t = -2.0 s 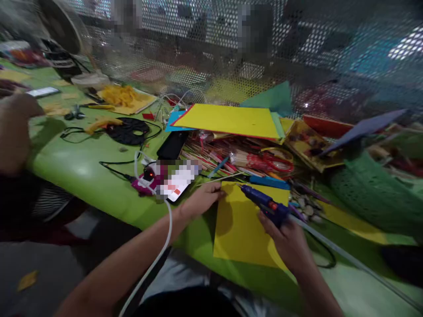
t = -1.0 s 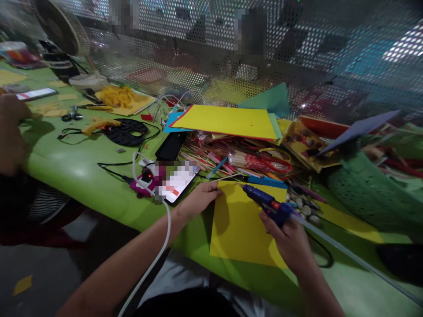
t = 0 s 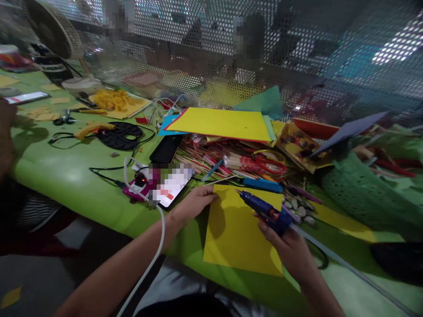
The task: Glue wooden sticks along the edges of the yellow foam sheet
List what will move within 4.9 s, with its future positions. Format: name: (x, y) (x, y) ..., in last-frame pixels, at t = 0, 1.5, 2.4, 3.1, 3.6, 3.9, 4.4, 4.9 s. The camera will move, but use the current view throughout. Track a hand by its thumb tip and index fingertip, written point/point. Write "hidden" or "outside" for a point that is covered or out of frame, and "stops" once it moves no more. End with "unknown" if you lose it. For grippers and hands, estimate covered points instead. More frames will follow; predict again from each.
right hand: (259, 223)/(256, 219) (261, 222)/(262, 225) (262, 221)/(263, 225) (261, 220)/(262, 224) (262, 219)/(262, 224) (265, 219)/(265, 220) stops

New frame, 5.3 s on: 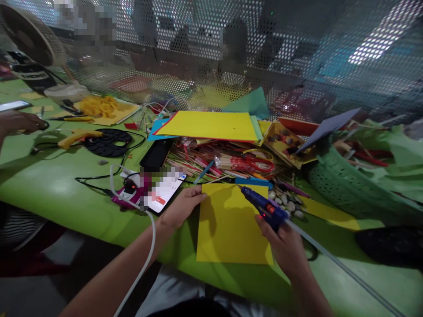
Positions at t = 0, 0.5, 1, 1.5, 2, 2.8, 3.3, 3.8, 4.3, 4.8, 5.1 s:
blue hot glue gun: (266, 208) (265, 208) (265, 209) (264, 210) (271, 207) (271, 207) (271, 208) (270, 209) (270, 208) (273, 207) (275, 206)

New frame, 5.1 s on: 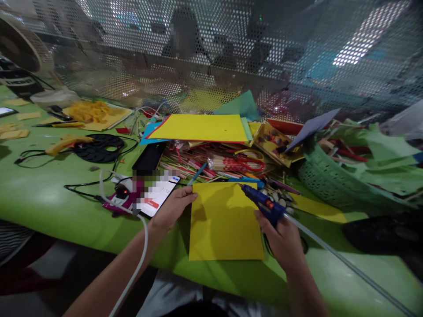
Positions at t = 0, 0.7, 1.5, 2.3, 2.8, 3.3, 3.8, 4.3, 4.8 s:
blue hot glue gun: (266, 204) (266, 205) (271, 204) (269, 205) (273, 203) stops
right hand: (257, 212)/(258, 218) (258, 213)/(258, 219) (261, 211)/(260, 211) (259, 211)/(258, 213) (264, 209)/(261, 208) (262, 210)/(260, 209) (265, 208)/(263, 211) (265, 209)/(261, 207) (265, 209)/(261, 211)

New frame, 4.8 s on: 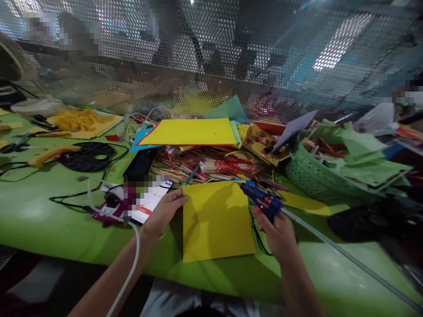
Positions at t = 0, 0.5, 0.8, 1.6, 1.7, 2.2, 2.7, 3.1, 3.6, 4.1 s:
yellow foam sheet: (217, 221) (217, 221) (217, 220) (217, 221) (217, 221) (217, 220) (217, 220) (216, 220) (216, 220) (213, 237)
blue hot glue gun: (264, 201) (268, 199) (270, 200) (273, 200) (273, 199) (269, 199) (272, 200) (270, 200) (270, 199) (327, 221)
left hand: (193, 198)/(197, 191) (191, 197)/(196, 190) (191, 197)/(196, 190) (192, 197)/(196, 190) (192, 197)/(196, 190) (192, 196)/(195, 189) (191, 196)/(196, 189) (192, 196)/(196, 189) (192, 196)/(196, 190) (191, 207)/(192, 199)
right hand: (255, 208)/(252, 210) (258, 206)/(256, 209) (259, 206)/(258, 212) (262, 204)/(260, 209) (261, 205)/(260, 209) (259, 207)/(259, 216) (260, 206)/(258, 207) (261, 206)/(259, 208) (260, 206)/(260, 210) (318, 223)/(304, 223)

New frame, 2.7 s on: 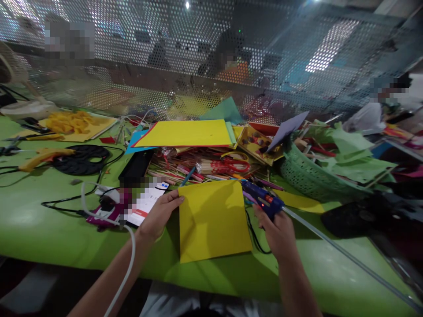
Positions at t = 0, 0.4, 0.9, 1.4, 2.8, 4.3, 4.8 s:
yellow foam sheet: (213, 221) (213, 220) (213, 220) (209, 238) (207, 262) (203, 262) (203, 261)
blue hot glue gun: (266, 199) (265, 199) (265, 199) (320, 219) (309, 233) stops
thin wooden stick: hidden hidden hidden hidden (205, 205) (207, 217) (206, 217)
left hand: (187, 197)/(192, 190) (188, 198)/(192, 190) (188, 198)/(192, 191) (187, 209)/(189, 201) (186, 258)/(195, 242) (186, 257)/(193, 241) (186, 256)/(192, 237)
right hand: (255, 205)/(254, 207) (256, 205)/(254, 208) (255, 205)/(255, 210) (311, 221)/(298, 221) (220, 206)/(221, 209) (226, 217)/(226, 222) (224, 217)/(226, 221)

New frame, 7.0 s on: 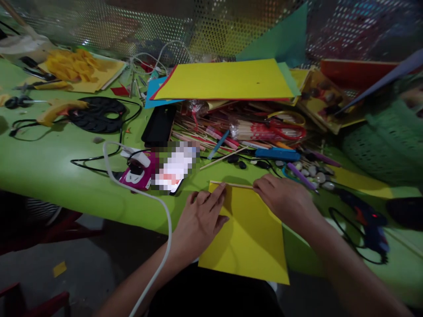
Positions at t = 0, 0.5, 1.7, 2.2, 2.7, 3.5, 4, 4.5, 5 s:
thin wooden stick: (239, 186) (239, 184) (243, 185) (242, 185) (247, 186) (240, 186) (239, 185) (240, 188) (249, 188)
left hand: (224, 216)/(226, 196) (222, 213)/(227, 193) (225, 212)/(229, 189) (226, 210)/(228, 188) (221, 208)/(223, 187) (214, 201)/(216, 183) (214, 201)/(216, 182) (211, 200)/(213, 182) (210, 198)/(214, 183)
right hand: (261, 188)/(259, 190) (260, 186)/(259, 188) (280, 202)/(272, 189) (279, 201)/(271, 189) (278, 202)/(276, 186) (254, 203)/(248, 189) (252, 203)/(249, 189) (267, 202)/(265, 182) (325, 202)/(323, 192)

